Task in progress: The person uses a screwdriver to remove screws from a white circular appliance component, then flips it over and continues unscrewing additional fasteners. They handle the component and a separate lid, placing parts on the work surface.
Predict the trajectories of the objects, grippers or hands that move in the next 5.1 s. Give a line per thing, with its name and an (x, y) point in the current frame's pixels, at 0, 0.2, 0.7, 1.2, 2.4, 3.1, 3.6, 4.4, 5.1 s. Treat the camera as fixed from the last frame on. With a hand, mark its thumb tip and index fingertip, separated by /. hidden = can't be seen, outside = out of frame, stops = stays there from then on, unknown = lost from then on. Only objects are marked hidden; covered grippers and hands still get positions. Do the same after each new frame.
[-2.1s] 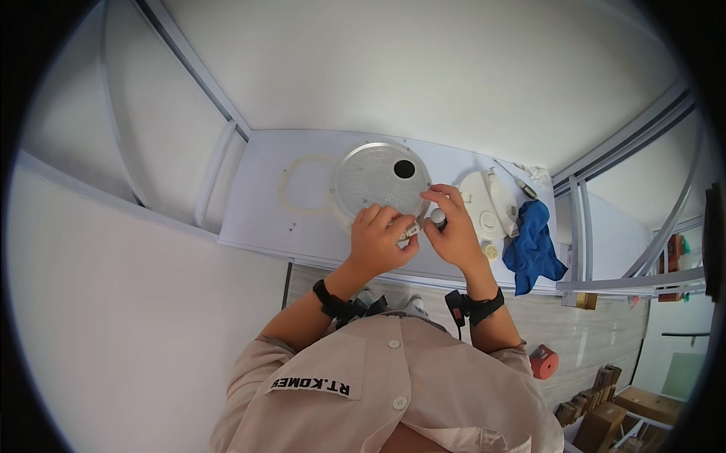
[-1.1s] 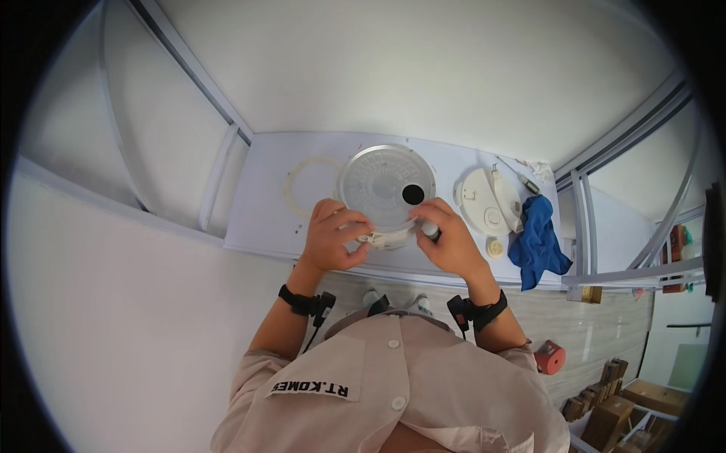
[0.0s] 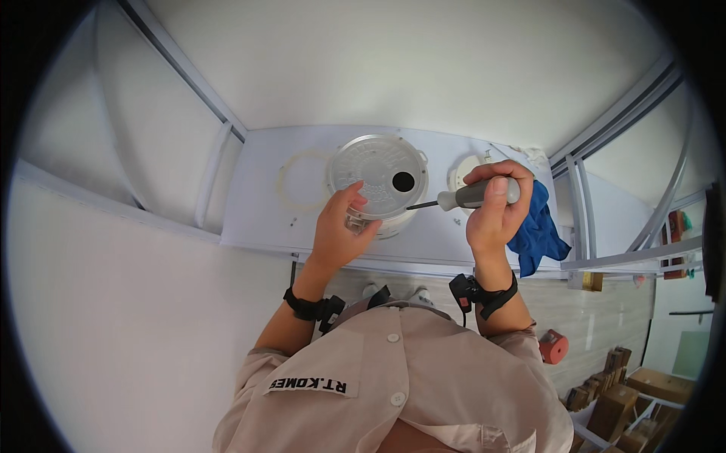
gray-handled screwdriver: (465, 198) (464, 195) (460, 193) (455, 194) (442, 189) (445, 180) (437, 183) (439, 188) (437, 190)
left hand: (377, 223)/(364, 183) (377, 224)/(363, 187) (407, 214)/(403, 206) stops
right hand: (492, 176)/(494, 165) (493, 173)/(492, 162) (483, 167)/(487, 159) (475, 172)/(481, 160) (434, 204)/(463, 157) (444, 174)/(468, 139) (435, 191)/(451, 152) (446, 198)/(453, 158) (443, 197)/(448, 153)

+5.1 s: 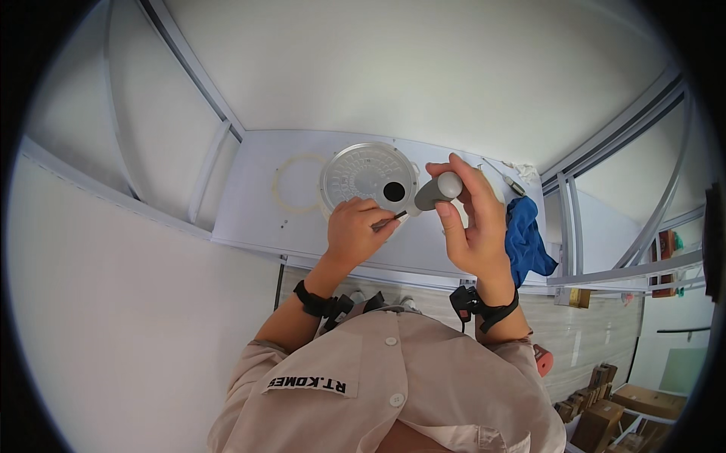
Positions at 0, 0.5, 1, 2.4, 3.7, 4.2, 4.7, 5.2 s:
gray-handled screwdriver: (424, 199) (424, 201) (423, 199) (424, 188) (423, 186) (427, 188) (450, 184) (456, 192)
left hand: (396, 223)/(392, 218) (394, 221)/(389, 218) (394, 222)/(389, 219) (394, 223)/(389, 220) (397, 222)/(391, 221) (396, 223)/(390, 223) (371, 215)/(372, 212) (364, 214)/(366, 206)
right hand: (430, 206)/(437, 163) (419, 215)/(430, 176) (430, 203)/(436, 165) (424, 204)/(435, 157) (426, 195)/(443, 142) (429, 201)/(448, 152) (453, 191)/(497, 151) (459, 196)/(502, 163)

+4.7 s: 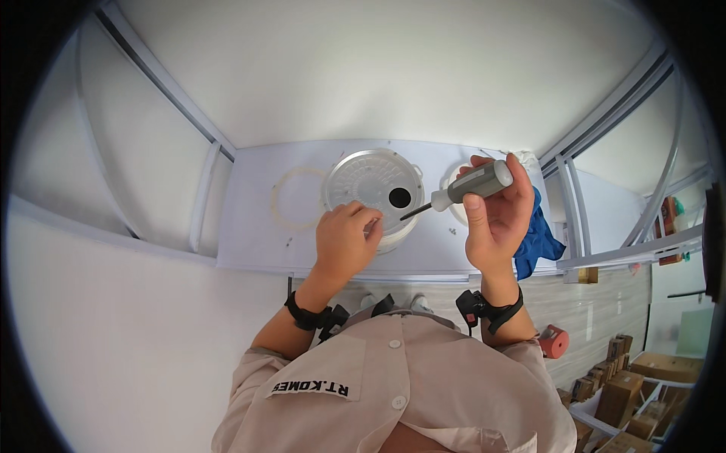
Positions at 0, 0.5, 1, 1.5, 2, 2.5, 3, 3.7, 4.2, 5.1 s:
gray-handled screwdriver: (459, 191) (465, 198) (484, 205) (485, 193) (461, 188) (467, 188) (443, 201) (423, 207) (419, 207) (426, 213)
left hand: (377, 225)/(378, 222) (371, 225)/(372, 217) (412, 224)/(408, 215) (403, 231)/(402, 224) (372, 241)/(377, 234) (378, 234)/(379, 224) (394, 234)/(393, 228) (398, 235)/(395, 231) stops
right hand: (463, 198)/(503, 152) (469, 202)/(509, 162) (489, 206)/(523, 170) (491, 192)/(519, 153) (470, 185)/(494, 141) (472, 192)/(503, 149) (442, 211)/(474, 165) (415, 221)/(445, 168) (418, 220)/(432, 166) (446, 203)/(450, 167)

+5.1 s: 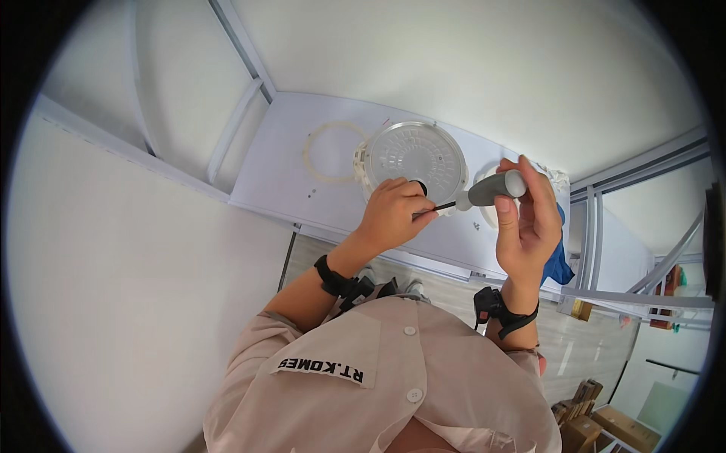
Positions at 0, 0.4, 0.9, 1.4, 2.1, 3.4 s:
left hand: (433, 216)/(429, 212) (432, 215)/(428, 211) (431, 214)/(427, 210) (426, 213)/(423, 208) (426, 210)/(425, 206) (415, 213)/(413, 207)
right hand: (497, 193)/(511, 159) (478, 200)/(504, 171) (478, 204)/(505, 171) (485, 198)/(504, 165) (483, 204)/(497, 177) (473, 204)/(488, 169)

